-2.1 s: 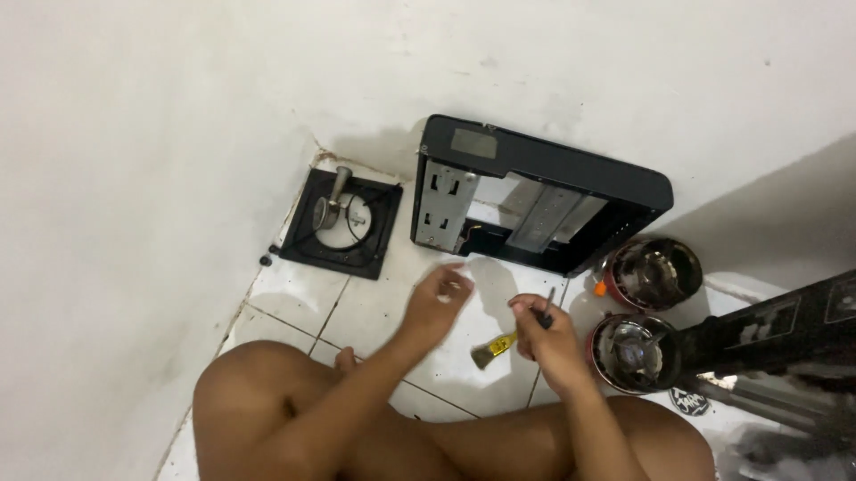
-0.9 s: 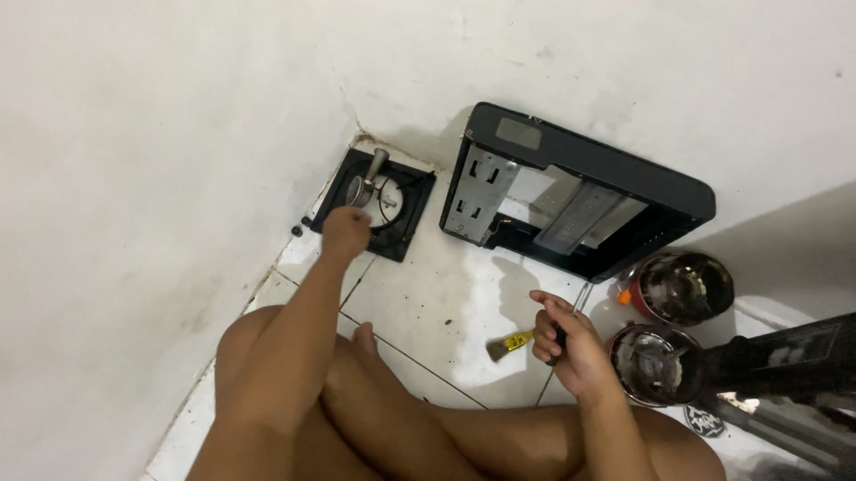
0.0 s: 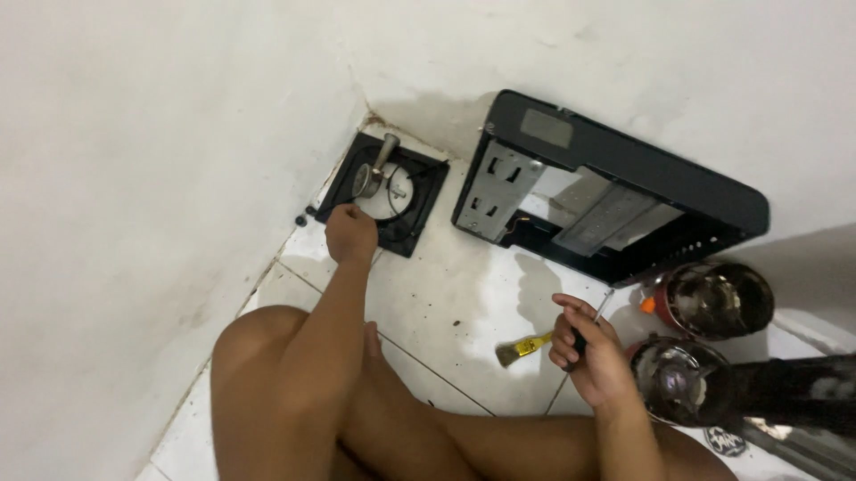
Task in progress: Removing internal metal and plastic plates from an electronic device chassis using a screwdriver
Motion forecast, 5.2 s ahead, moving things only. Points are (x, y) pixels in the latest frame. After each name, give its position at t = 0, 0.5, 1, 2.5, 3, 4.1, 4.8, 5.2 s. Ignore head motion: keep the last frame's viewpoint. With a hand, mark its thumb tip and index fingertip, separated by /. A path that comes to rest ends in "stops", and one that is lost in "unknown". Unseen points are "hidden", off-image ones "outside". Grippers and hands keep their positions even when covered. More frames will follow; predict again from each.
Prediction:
black portable stove chassis: (605, 187) (605, 187) (581, 192) (600, 193) (591, 189) (570, 220) (577, 214) (569, 229)
black-handled screwdriver: (583, 337) (597, 345) (619, 335) (718, 305) (677, 227) (691, 243) (664, 204) (659, 230)
left hand: (356, 213)/(357, 212) (589, 242)/(568, 206) (583, 229)/(563, 218) (551, 235)/(561, 234) (546, 238)/(546, 222) (531, 251)/(536, 241) (533, 249)/(545, 246) (537, 266)/(543, 249)
right hand: (569, 311)/(556, 297) (599, 302)/(585, 296) (610, 301)/(599, 294) (685, 279)/(724, 267) (711, 195)/(708, 186) (656, 239)/(661, 198) (646, 195)/(635, 201) (638, 224)/(629, 215)

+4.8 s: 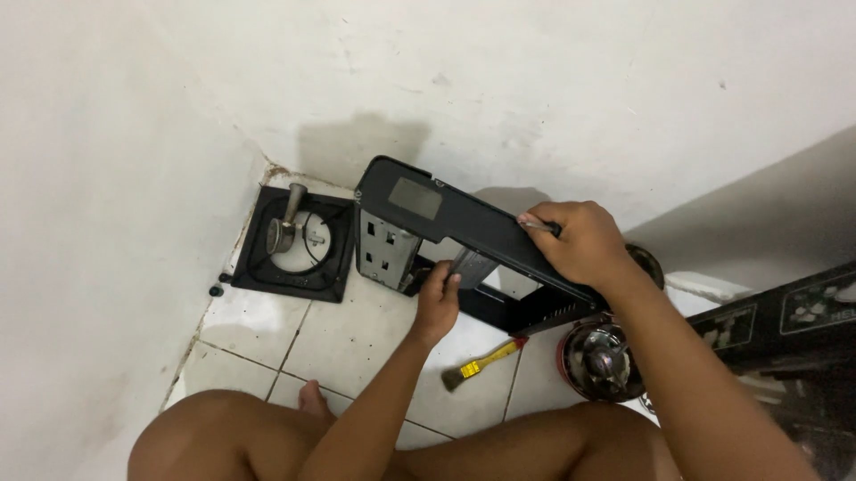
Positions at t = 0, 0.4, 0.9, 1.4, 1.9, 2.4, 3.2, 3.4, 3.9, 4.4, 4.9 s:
black portable stove chassis: (479, 243) (477, 256) (476, 269) (478, 278) (483, 278) (483, 287) (475, 297) (476, 294) (477, 305) (475, 335) (468, 339)
black-handled screwdriver: (546, 227) (544, 253) (537, 252) (531, 258) (536, 257) (540, 269) (534, 278) (534, 275) (533, 283) (523, 313) (522, 319)
left hand: (454, 275)/(465, 269) (465, 285)/(468, 267) (485, 294)/(488, 276) (491, 325)/(497, 291) (494, 317)/(490, 300) (483, 299)/(459, 298) (464, 275)/(464, 271) (445, 276)/(442, 267) (428, 368)/(463, 303) (454, 302)/(452, 301) (442, 311)/(445, 322)
right hand: (529, 222)/(522, 227) (525, 252)/(518, 243) (514, 253)/(515, 278) (508, 264)/(514, 287) (507, 262)/(519, 289) (517, 272)/(529, 302) (508, 281)/(515, 306) (506, 281)/(516, 306) (512, 295)/(516, 309) (499, 323)/(493, 335) (499, 327)/(483, 327)

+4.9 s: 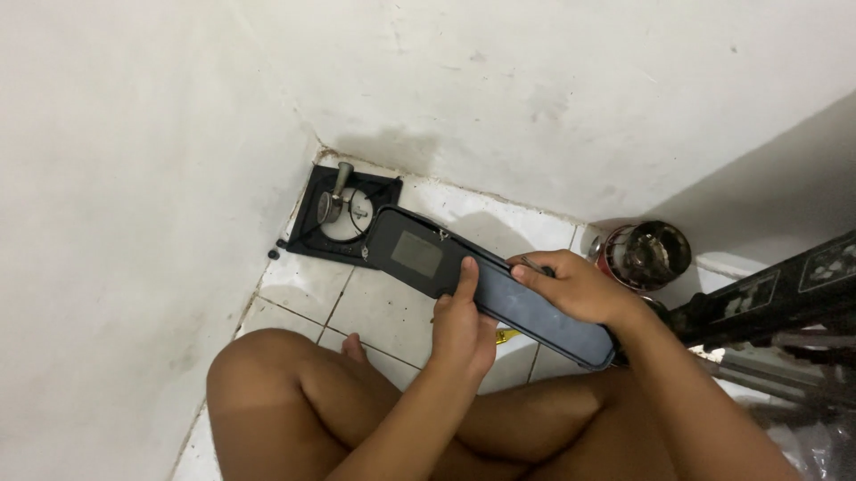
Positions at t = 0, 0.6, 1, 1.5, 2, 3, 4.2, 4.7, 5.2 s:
black portable stove chassis: (490, 286) (479, 303) (458, 320) (466, 327) (465, 297) (471, 281) stops
black-handled screwdriver: (540, 269) (527, 295) (507, 349) (512, 353) (465, 336) (485, 306) (474, 305) (456, 312) (434, 328)
left hand: (466, 256)/(469, 273) (449, 298)/(479, 290) (419, 333)/(447, 322) (439, 333)/(459, 326) (415, 282)/(408, 297) (427, 298)/(396, 293) (419, 297)/(402, 295) (404, 284)/(388, 286) (398, 269)/(391, 245)
right hand: (518, 274)/(504, 276) (509, 301)/(500, 299) (488, 359)/(474, 342) (495, 368)/(485, 340) (441, 338)/(446, 315) (465, 306)/(488, 295) (461, 290)/(461, 299) (437, 315)/(446, 329) (420, 340)/(436, 328)

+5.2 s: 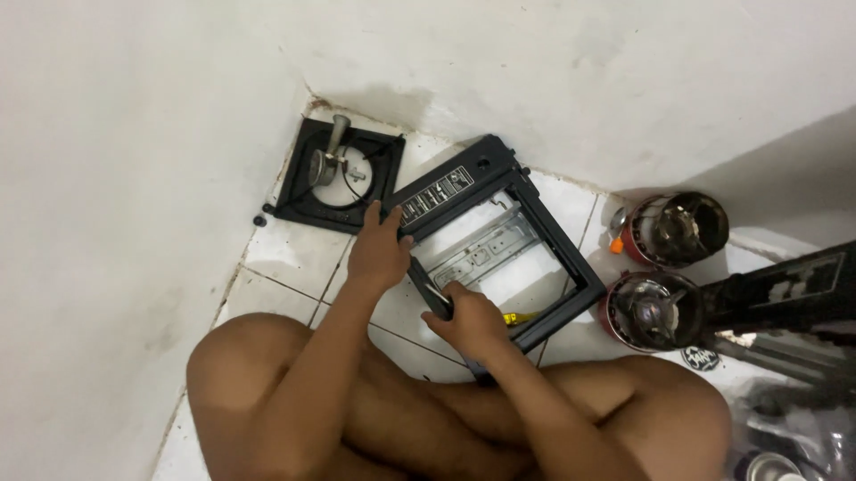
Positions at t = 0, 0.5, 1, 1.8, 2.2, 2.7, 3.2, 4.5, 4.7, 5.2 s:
black portable stove chassis: (490, 249) (489, 246) (503, 239) (509, 193) (506, 196) (537, 202) (536, 202) (506, 168) stops
black-handled screwdriver: (444, 302) (463, 297) (553, 232) (565, 182) (572, 209) (630, 296) (636, 302) (631, 239) (635, 229) (648, 234)
left hand: (405, 237)/(395, 210) (409, 224)/(400, 194) (444, 235)/(408, 231) (534, 333)/(537, 321) (556, 322)/(553, 319) (598, 308)/(608, 309) (559, 260)/(569, 236) (639, 183)/(647, 148) (641, 180)/(653, 151) (643, 179)/(660, 145)
right hand: (430, 315)/(446, 302) (440, 306)/(451, 300) (531, 249)/(528, 251) (547, 191)/(541, 213) (541, 239)/(562, 211) (606, 317)/(641, 246) (583, 304)/(637, 257) (631, 244)/(641, 209) (636, 239)/(634, 210) (648, 242)/(645, 210)

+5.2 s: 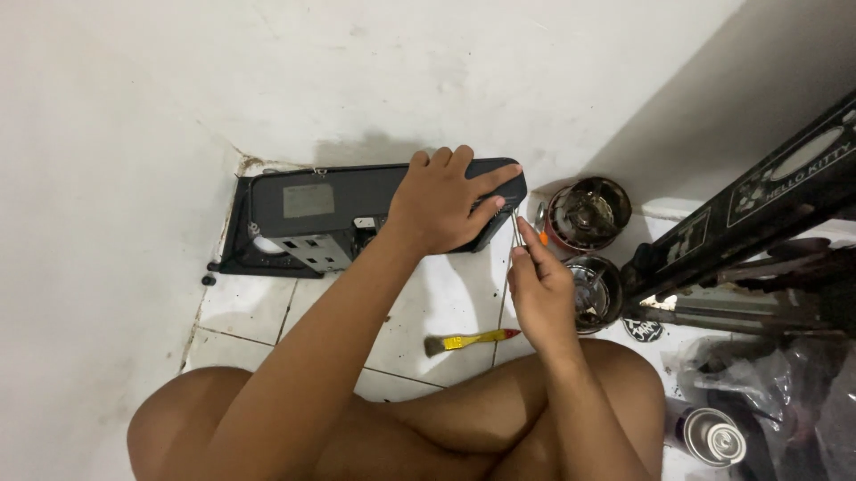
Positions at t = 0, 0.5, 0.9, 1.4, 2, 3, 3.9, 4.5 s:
right hand: (520, 253)/(518, 224) (541, 240)/(507, 231) (503, 252)/(528, 226) (509, 250)/(542, 226) (542, 252)/(545, 224) (526, 255)/(561, 217) (533, 255)/(550, 224) (516, 261)/(568, 225)

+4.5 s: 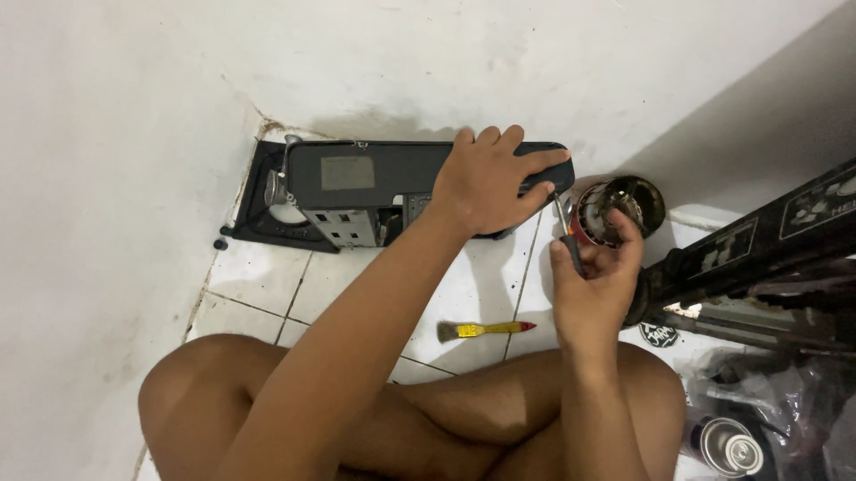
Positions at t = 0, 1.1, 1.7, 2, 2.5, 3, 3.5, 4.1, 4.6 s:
black-handled screwdriver: (570, 242) (567, 236) (558, 227) (559, 228) (535, 270) (484, 341) (447, 333) (458, 306) (558, 259)
small screw: hidden hidden hidden hidden (525, 238) (439, 295) hidden hidden hidden
left hand: (548, 184)/(556, 156) (548, 184)/(559, 155) (548, 183)/(558, 154) (547, 183)/(557, 155) (538, 183)/(557, 145) (435, 298)/(441, 287) (330, 267)/(337, 263) (292, 235)/(290, 233) (251, 192)/(252, 204)
right hand: (557, 248)/(617, 216) (557, 241)/(570, 213) (555, 233)/(562, 196) (556, 236)/(560, 196) (535, 276)/(528, 235) (472, 320)/(446, 286) (437, 316)/(410, 287) (450, 287)/(429, 265) (559, 229)/(546, 219)

